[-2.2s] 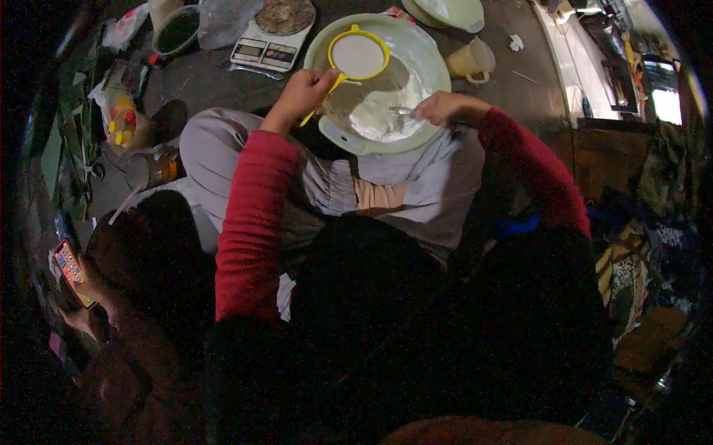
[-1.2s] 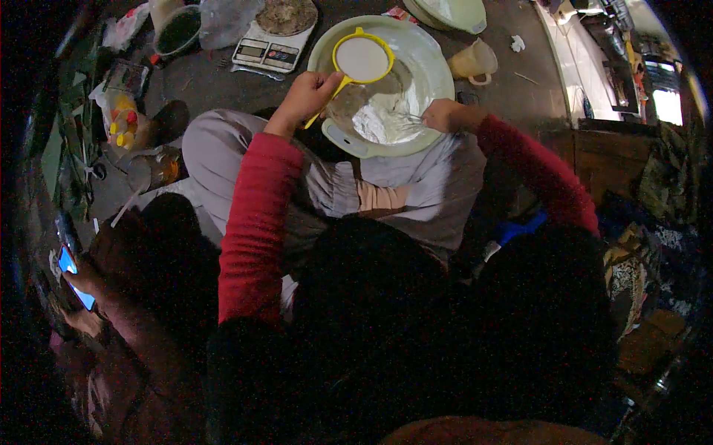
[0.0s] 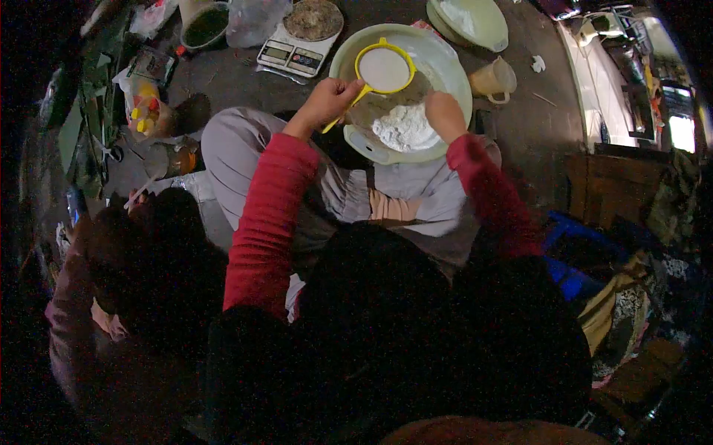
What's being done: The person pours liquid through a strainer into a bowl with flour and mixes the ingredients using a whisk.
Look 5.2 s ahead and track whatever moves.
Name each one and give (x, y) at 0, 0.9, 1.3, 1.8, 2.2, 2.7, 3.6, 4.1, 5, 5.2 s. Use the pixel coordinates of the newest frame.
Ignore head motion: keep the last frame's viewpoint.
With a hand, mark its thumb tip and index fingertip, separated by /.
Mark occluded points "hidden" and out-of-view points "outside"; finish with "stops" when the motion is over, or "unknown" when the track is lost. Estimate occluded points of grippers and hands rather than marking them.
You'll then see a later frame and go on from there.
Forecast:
metal whisk: (435, 107) (424, 107) (442, 121) (430, 99) (421, 127) (450, 121) (458, 113) (443, 135) (453, 101) (441, 117)
right hand: (429, 101)/(431, 103) (414, 96)/(414, 95) (432, 117)/(435, 117) (414, 93)/(415, 94) (407, 132)/(390, 114) (447, 121)/(438, 106) (452, 112)/(449, 106) (439, 136)/(433, 123) (449, 99)/(450, 99) (435, 113)/(436, 113)

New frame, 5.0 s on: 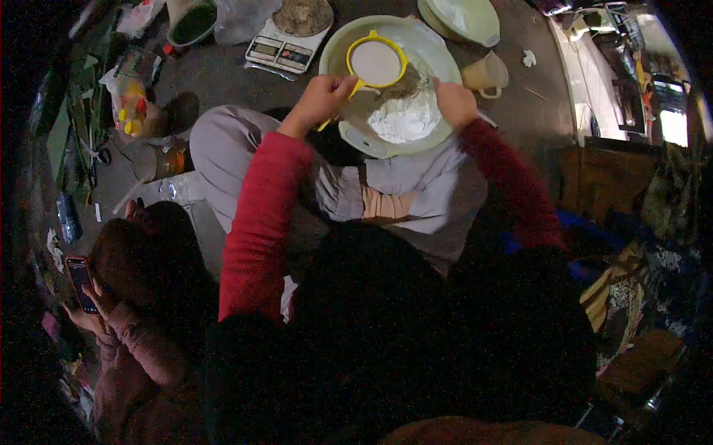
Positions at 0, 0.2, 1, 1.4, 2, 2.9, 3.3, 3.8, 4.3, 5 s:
metal whisk: (446, 96) (433, 112) (435, 105) (434, 126) (430, 82) (429, 143) (427, 100) (448, 133) (447, 124) (447, 124)
translucent plastic measuring jug: (486, 73) (486, 73) (486, 73) (486, 73) (486, 73) (486, 73) (486, 73) (486, 73) (486, 73) (496, 54)
right hand: (441, 94)/(442, 94) (427, 109)/(428, 108) (430, 102)/(428, 97) (426, 125)/(425, 123) (430, 83)/(432, 81) (426, 141)/(421, 151) (413, 95)/(415, 96) (435, 130)/(430, 121) (491, 104)/(494, 98) (518, 67)/(510, 70)

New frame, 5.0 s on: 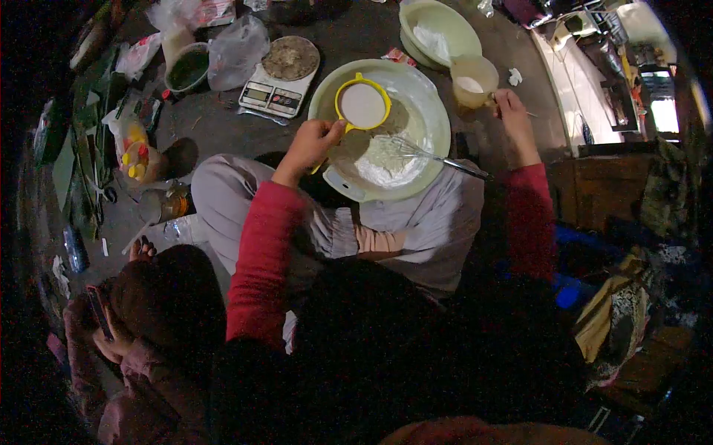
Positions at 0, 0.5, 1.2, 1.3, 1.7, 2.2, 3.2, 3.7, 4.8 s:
metal whisk: (435, 157) (435, 157) (435, 157) (435, 157) (435, 157) (435, 157) (435, 156) (424, 137) (399, 136)
translucent plastic measuring jug: (475, 82) (411, 100) (398, 97) (398, 98) (408, 95) (474, 81) (461, 95) stops
right hand: (498, 92)/(491, 96) (437, 92)/(437, 88) (421, 90)/(425, 81) (421, 91)/(424, 83) (432, 85)/(435, 81) (503, 90)/(495, 93) (429, 155)/(427, 151) (416, 129)/(418, 127) (386, 140)/(392, 141)

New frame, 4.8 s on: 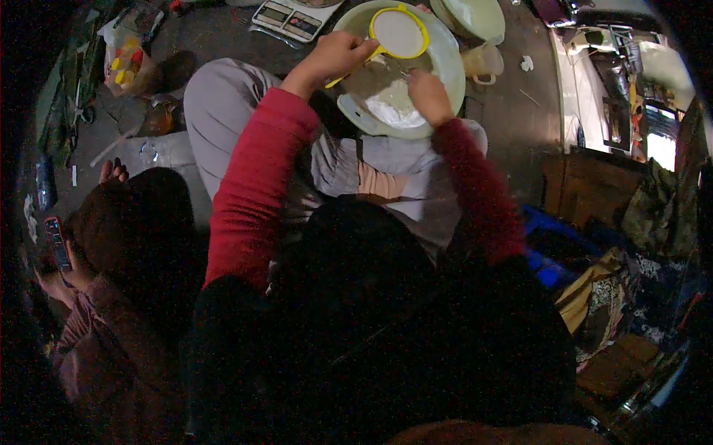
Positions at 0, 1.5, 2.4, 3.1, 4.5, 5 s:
metal whisk: (419, 81) (400, 97) (417, 82) (414, 91) hidden hidden
metal fork: (275, 36) (275, 36) (275, 36) (275, 36) (250, 26) (238, 39)
left hand: (378, 45)/(357, 60) (376, 45)/(357, 60) (375, 49)/(363, 65) (376, 49)/(364, 68) (379, 59)/(383, 58) (383, 57)/(393, 48)
right hand: (407, 81)/(411, 85) (395, 89)/(397, 90) (406, 76)/(416, 86) (409, 90)/(416, 93) (239, 33)/(244, 22) (216, 12)/(221, 12)

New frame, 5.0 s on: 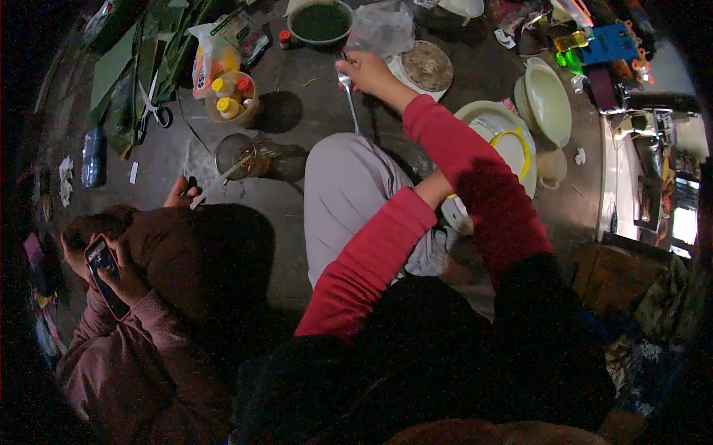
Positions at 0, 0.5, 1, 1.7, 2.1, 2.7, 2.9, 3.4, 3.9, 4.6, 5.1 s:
yellow plastic strainer: (509, 156) (508, 156) (483, 174) (507, 150) (504, 149) (505, 151) (506, 151) (503, 150) stops
metal whisk: hidden (535, 217) (530, 213) (522, 208) (516, 211) (516, 219) (525, 199) (520, 198) (526, 210) (510, 208) (512, 203)
left hand: (488, 174)/(495, 164) (486, 184)/(494, 174) (499, 170)/(499, 153) (493, 161)/(473, 172) (489, 160)/(467, 168) (490, 160)/(467, 169) (491, 162)/(469, 170) (488, 160)/(465, 170) stops
right hand: (337, 69)/(340, 68) (346, 64)/(346, 72) (439, 44)/(437, 44) (510, 200)/(509, 198) (502, 204)/(500, 203) (498, 210)/(497, 209) (511, 192)/(510, 194) (502, 187)/(502, 187) (509, 195)/(511, 195) (494, 192)/(494, 194) (496, 186)/(497, 188)

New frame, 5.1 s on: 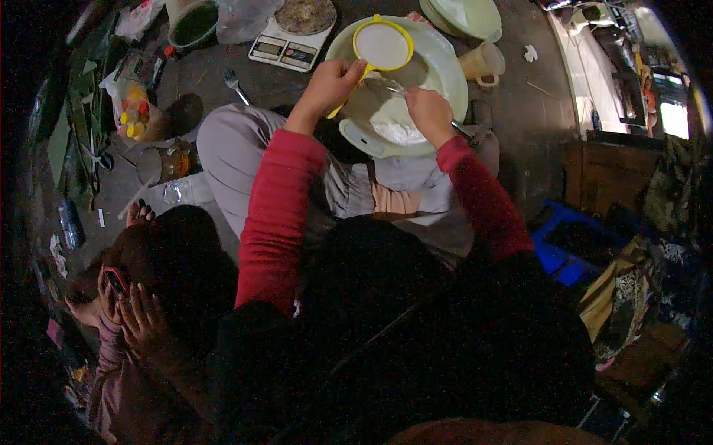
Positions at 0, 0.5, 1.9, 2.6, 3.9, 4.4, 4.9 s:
yellow plastic strainer: (382, 46) (382, 45) (382, 45) (380, 45) (380, 45) (387, 53) (397, 71)
metal whisk: (420, 102) (414, 105) (410, 101) (418, 91) (447, 94) (468, 72) (467, 76)
left hand: (364, 62)/(352, 85) (365, 64)/(353, 87) (364, 62)/(353, 85) (364, 64)/(352, 82) (363, 61)/(352, 82) (373, 72)/(362, 90) (384, 93)/(374, 109)
right hand: (409, 95)/(413, 98) (407, 94)/(411, 98) (402, 96)/(407, 93) (409, 82)/(413, 83) (429, 88)/(432, 79) (462, 65)/(462, 52) (448, 75)/(444, 67)

